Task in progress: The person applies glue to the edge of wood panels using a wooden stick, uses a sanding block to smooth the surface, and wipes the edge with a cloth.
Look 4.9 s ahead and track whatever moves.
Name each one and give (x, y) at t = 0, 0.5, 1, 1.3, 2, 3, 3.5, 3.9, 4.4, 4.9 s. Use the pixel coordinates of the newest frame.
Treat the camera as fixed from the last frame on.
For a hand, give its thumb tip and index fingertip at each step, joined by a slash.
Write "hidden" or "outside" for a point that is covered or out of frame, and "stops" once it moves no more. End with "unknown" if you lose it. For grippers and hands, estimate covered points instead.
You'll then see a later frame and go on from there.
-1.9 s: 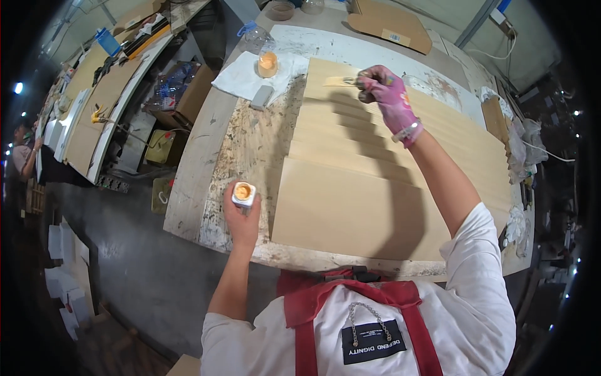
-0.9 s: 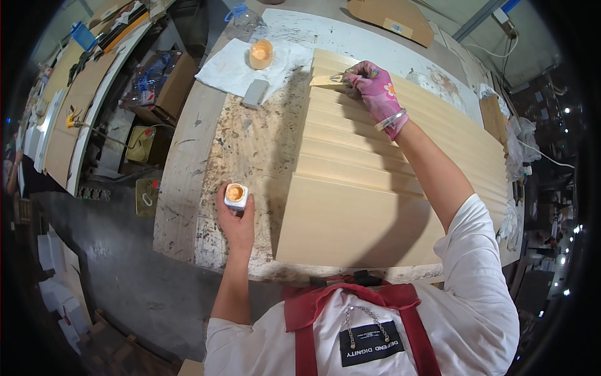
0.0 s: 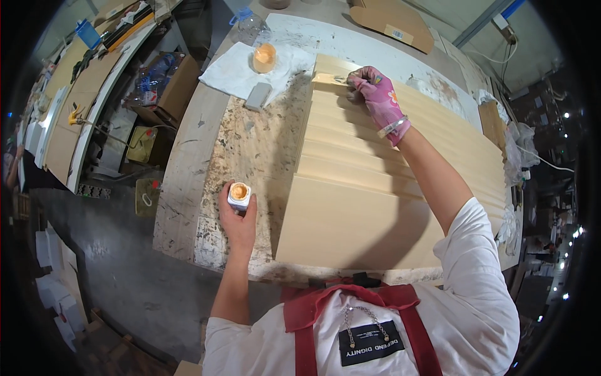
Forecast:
flat putty applicator stick: (333, 78) (335, 71) (337, 69) (334, 75) (330, 80) (323, 75) (322, 78) (326, 74) (337, 56) (276, 42)
right hand: (351, 74)/(352, 78) (360, 79)/(353, 75) (366, 76)/(355, 76) (363, 74)/(352, 74) (348, 69)/(341, 71) (335, 62)/(328, 61) (336, 64)/(331, 66) (342, 62)/(338, 64) (359, 50)/(354, 51) (282, 37)/(283, 32)

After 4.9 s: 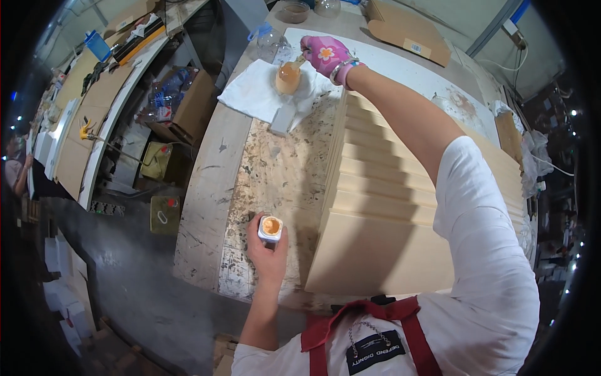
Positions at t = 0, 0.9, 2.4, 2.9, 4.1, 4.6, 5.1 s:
small white putty jar: (269, 229) (221, 209) (518, 258) (521, 257) (515, 204) stops
white jar lid: hidden (543, 273) (536, 259) (531, 257) (519, 202) stops
left hand: (282, 230)/(263, 216) (253, 220)/(221, 207) (513, 263)/(516, 251) (515, 263)/(518, 249) (498, 239)/(507, 216) stops
right hand: (305, 55)/(306, 49) (518, 217)/(518, 205) (519, 265)/(524, 251) (522, 261)/(525, 250) (512, 202)/(515, 198) (530, 233)/(538, 231) (528, 241)/(532, 240)

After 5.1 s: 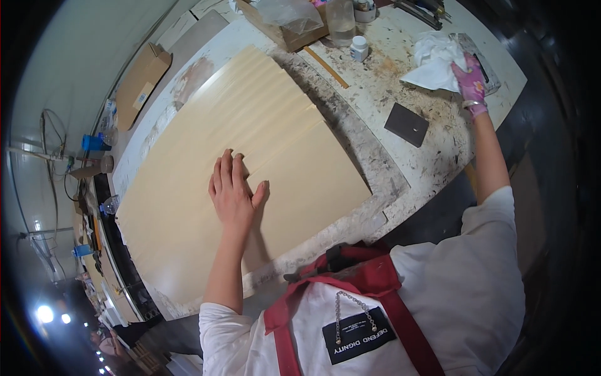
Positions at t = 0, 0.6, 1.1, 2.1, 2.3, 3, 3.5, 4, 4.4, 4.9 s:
gray and yellow sanding sponge: hidden hidden (128, 248) (123, 229) (117, 210) (121, 199) stops
crumpled white cloth: (435, 64) (394, 104) (359, 130) (359, 130) (359, 130) hidden hidden hidden hidden hidden
left hand: (266, 180)/(238, 156) (232, 205)/(203, 188) (130, 264)/(129, 262) (124, 255)/(127, 248) (111, 226)/(113, 223) (107, 217)/(109, 216) (106, 223)/(108, 223) (113, 225)/(114, 224) stops
right hand: (449, 61)/(460, 50) (414, 76)/(411, 55) (161, 248)/(153, 237) (109, 247)/(112, 242) (103, 226)/(108, 223) (116, 218)/(115, 205) (115, 217)/(113, 212) (111, 209)/(117, 210) stops

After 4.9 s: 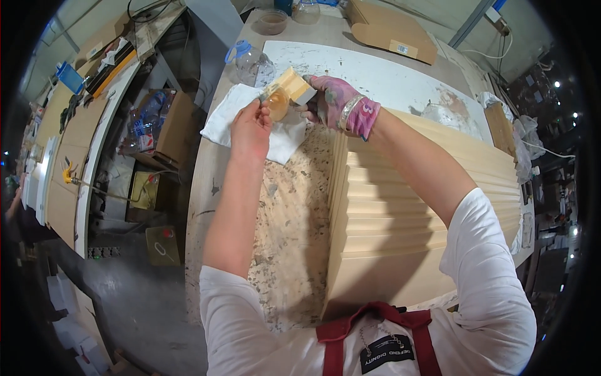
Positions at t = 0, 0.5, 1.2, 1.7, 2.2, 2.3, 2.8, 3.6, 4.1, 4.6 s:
flat putty applicator stick: (271, 90) (273, 99) (272, 94) (283, 101) (277, 92) (271, 91) (276, 93) (264, 90) (273, 92) (272, 84)
gray and yellow sanding sponge: (297, 86) (298, 91) (297, 93) (301, 83) (296, 95) (299, 94) (296, 78) (301, 87) (294, 93) (334, 86)
left hand: (258, 100)/(262, 101) (262, 108)/(263, 109) (257, 108)/(259, 108) (267, 113)/(269, 111) (261, 107)/(265, 107) (256, 105)/(258, 104) (259, 110)/(263, 108) (248, 104)/(247, 107) (259, 103)/(260, 107) (263, 82)/(255, 82)
right hand: (310, 78)/(296, 84) (312, 77)/(299, 86) (311, 81)/(300, 91) (316, 72)/(305, 82) (309, 80)/(298, 89) (312, 81)/(301, 89) (310, 66)/(299, 71) (316, 74)/(304, 83) (305, 82)/(295, 91) (356, 71)/(337, 81)

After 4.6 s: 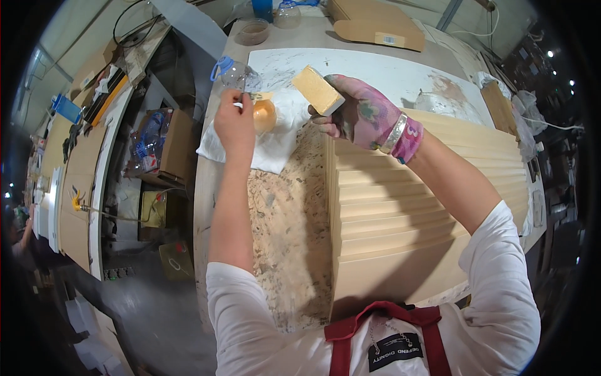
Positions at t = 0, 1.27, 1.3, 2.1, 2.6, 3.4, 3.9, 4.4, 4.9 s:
flat putty applicator stick: (257, 97) hidden hidden (268, 115) stops
gray and yellow sanding sponge: (317, 90) (419, 93) (444, 105) (343, 267) (402, 244) (532, 202) (357, 246) (339, 229) (474, 196)
left hand: (248, 97)/(240, 98) (262, 100)/(252, 89) (265, 101)/(252, 88) (352, 271)/(323, 242) (337, 269)/(307, 244) (329, 274)/(312, 255) (345, 272)/(325, 253) (344, 273)/(320, 254) (339, 276)/(318, 254)
right hand: (333, 74)/(316, 87) (436, 86)/(411, 90) (467, 94)/(439, 92) (355, 279)/(355, 256) (403, 260)/(410, 240) (533, 199)/(536, 194) (372, 258)/(368, 245) (351, 246)/(348, 226) (473, 213)/(471, 205)

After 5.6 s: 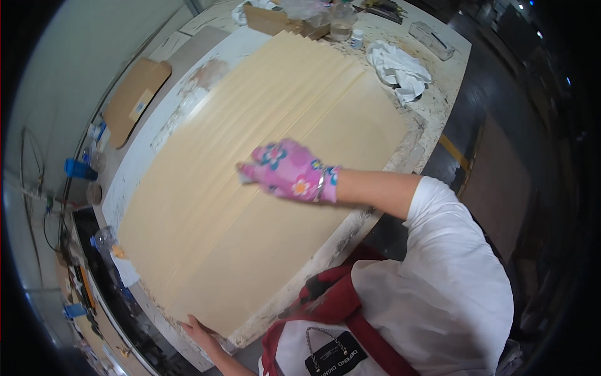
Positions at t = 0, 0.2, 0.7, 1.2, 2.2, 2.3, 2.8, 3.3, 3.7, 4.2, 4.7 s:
gray and yellow sanding sponge: (245, 175) (343, 57) (150, 235) (135, 249) (278, 72) (322, 42) (341, 38) (225, 153) (208, 147) (300, 69) (309, 36)
left hand: (189, 316)/(182, 309) (187, 318)/(180, 313) (196, 314)/(189, 309) (200, 308)/(190, 303) (191, 317)/(184, 311) (190, 318)/(185, 313) (189, 320)/(185, 315) (190, 319)/(188, 313) (192, 317)/(187, 313) (191, 319)/(188, 313) (188, 321)/(187, 316)
right hand: (270, 176)/(250, 165) (351, 63)/(345, 56) (163, 237)/(148, 225) (127, 250)/(140, 245) (279, 78)/(288, 72) (324, 42)/(321, 33) (333, 42)/(329, 34) (243, 153)/(236, 150) (225, 148)/(210, 143) (315, 76)/(301, 63) (306, 43)/(296, 37)

